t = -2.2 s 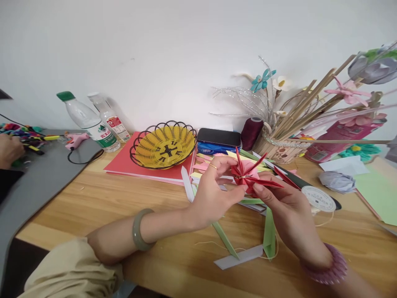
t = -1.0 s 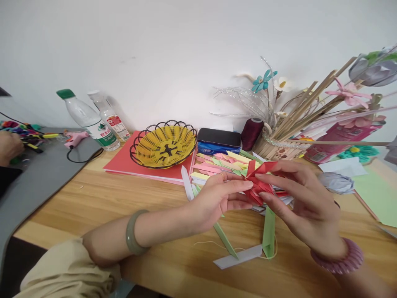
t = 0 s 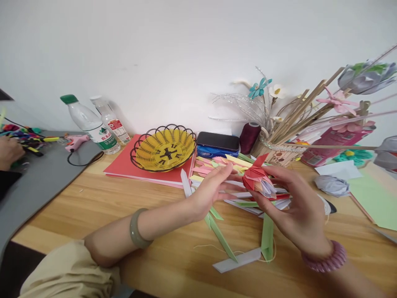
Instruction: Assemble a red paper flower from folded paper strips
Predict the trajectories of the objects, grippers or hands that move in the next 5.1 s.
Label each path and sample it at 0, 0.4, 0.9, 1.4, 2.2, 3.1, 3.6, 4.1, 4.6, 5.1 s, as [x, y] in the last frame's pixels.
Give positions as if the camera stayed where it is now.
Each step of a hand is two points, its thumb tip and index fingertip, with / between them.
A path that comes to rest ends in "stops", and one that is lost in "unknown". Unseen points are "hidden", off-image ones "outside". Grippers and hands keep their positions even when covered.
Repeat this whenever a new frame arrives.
red and pink paper flower: [258, 181] [244, 185] [242, 203] [241, 206] [240, 203] [239, 206] [238, 205] [241, 192] stops
left hand: [233, 163]/[243, 173] [249, 190]/[248, 172] [240, 173]/[245, 187] [247, 192]/[240, 191] [244, 191]/[239, 191] [239, 193]/[236, 190] [237, 191]/[236, 192] [245, 202]/[253, 181] [248, 207]/[251, 179] [250, 208]/[249, 178]
right hand: [255, 191]/[261, 167] [262, 189]/[260, 172] [251, 190]/[249, 194] [246, 195]/[245, 196] [247, 195]/[244, 192] [243, 195]/[243, 197] [242, 193]/[241, 195] [252, 185]/[253, 186] [252, 189]/[248, 186] [252, 192]/[246, 190]

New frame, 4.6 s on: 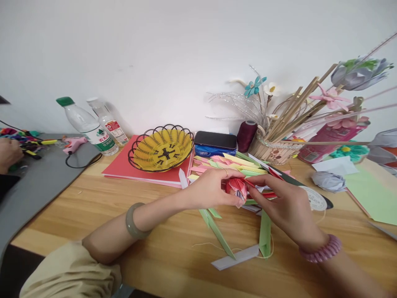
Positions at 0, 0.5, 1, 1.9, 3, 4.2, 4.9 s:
red and pink paper flower: [236, 190] [236, 190] [241, 180] [240, 196] [244, 189] [238, 192] [230, 205]
left hand: [245, 204]/[247, 177] [247, 206]/[246, 176] [236, 185]/[251, 170] [245, 191]/[258, 166] [245, 187]/[244, 170] [232, 165]/[239, 178] [235, 197]/[234, 193]
right hand: [249, 186]/[245, 184] [248, 189]/[243, 187] [247, 182]/[248, 189] [250, 198]/[248, 191] [241, 199]/[247, 167] [248, 182]/[243, 181] [236, 194]/[230, 194]

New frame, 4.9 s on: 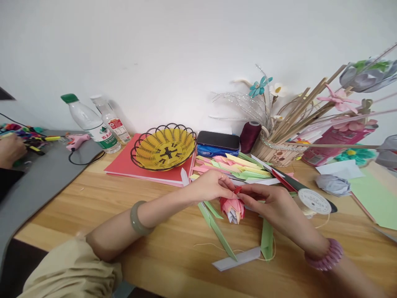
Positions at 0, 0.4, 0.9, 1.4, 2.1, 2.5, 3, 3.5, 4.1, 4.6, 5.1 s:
red and pink paper flower: [233, 206] [235, 206] [233, 207] [233, 206] [233, 207] [232, 207] [235, 199] [244, 185] [241, 180] [243, 179] [241, 184]
left hand: [237, 198]/[237, 194] [240, 199]/[231, 195] [236, 197]/[233, 194] [233, 195]/[231, 193] [230, 194]/[231, 192] [231, 194]/[232, 192] [236, 184]/[239, 187] [248, 198]/[250, 174] [237, 188]/[239, 173] [241, 184]/[248, 178] [239, 181]/[245, 179]
right hand: [239, 195]/[233, 195] [239, 195]/[236, 197] [238, 195]/[240, 198] [234, 194]/[234, 195] [236, 194]/[235, 197] [236, 194]/[236, 198] [241, 188]/[239, 190] [258, 183]/[255, 176] [248, 188]/[244, 185] [246, 187]/[246, 190] [245, 189]/[242, 188]

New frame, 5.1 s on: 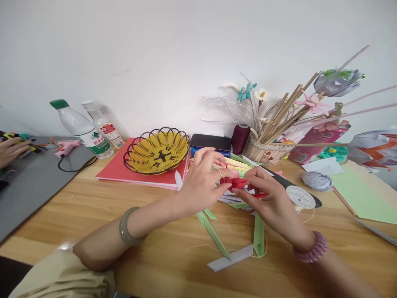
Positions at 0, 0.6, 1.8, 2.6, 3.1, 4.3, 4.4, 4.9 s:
left hand: [230, 181]/[235, 179] [229, 177]/[230, 180] [231, 178]/[230, 179] [242, 194]/[235, 170] [243, 194]/[240, 174] [242, 195]/[236, 180] [242, 194]/[233, 181] [232, 182]/[231, 182]
right hand: [235, 188]/[233, 187] [235, 185]/[235, 191] [236, 183]/[236, 192] [243, 176]/[241, 185] [243, 176]/[241, 187] [239, 184]/[238, 184] [238, 185]/[237, 184] [237, 185]/[235, 186]

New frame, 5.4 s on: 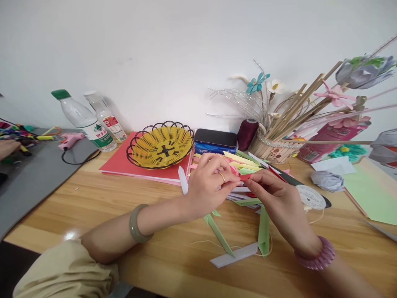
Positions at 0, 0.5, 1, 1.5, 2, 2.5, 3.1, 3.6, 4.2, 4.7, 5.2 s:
red and pink paper flower: [237, 180] [235, 183] [232, 188] [231, 176] [232, 172] [232, 173] [233, 175] [231, 177] [228, 178] stops
left hand: [241, 179]/[239, 183] [234, 178]/[237, 176] [231, 177]/[230, 181] [239, 182]/[233, 167] [238, 176]/[231, 152] [239, 177]/[233, 158] [239, 178]/[234, 162] [239, 178]/[232, 168] [237, 178]/[230, 171] [234, 175]/[228, 170] [236, 176]/[230, 174]
right hand: [245, 180]/[241, 184] [239, 183]/[238, 184] [236, 181]/[233, 184] [243, 175]/[240, 180] [243, 182]/[241, 176] [244, 177]/[242, 178] [244, 176]/[243, 179] [243, 176]/[241, 182] [240, 176]/[238, 184] [235, 184]/[230, 181] [236, 186]/[231, 185]

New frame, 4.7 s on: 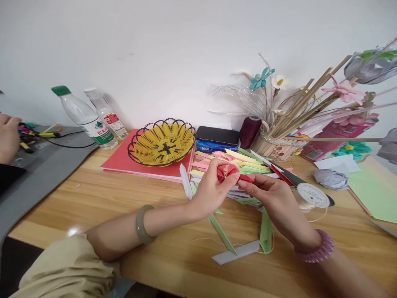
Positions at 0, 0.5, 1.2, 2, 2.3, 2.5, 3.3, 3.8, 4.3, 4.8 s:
red and pink paper flower: [228, 174] [230, 176] [232, 179] [237, 181] [240, 182] [242, 182] [242, 170] [239, 172] [237, 173] [236, 173]
left hand: [236, 172]/[231, 168] [238, 173]/[233, 171] [238, 175]/[234, 175] [240, 174]/[236, 174] [241, 173]/[237, 174] [243, 174]/[239, 175] [240, 168]/[241, 160] [246, 181]/[241, 163] [244, 180]/[241, 168] [242, 181]/[240, 164]
right hand: [238, 182]/[232, 179] [239, 184]/[234, 183] [238, 187]/[234, 187] [248, 175]/[245, 182] [254, 178]/[253, 177] [255, 184]/[250, 175] [260, 179]/[266, 178] [250, 181]/[251, 181] stops

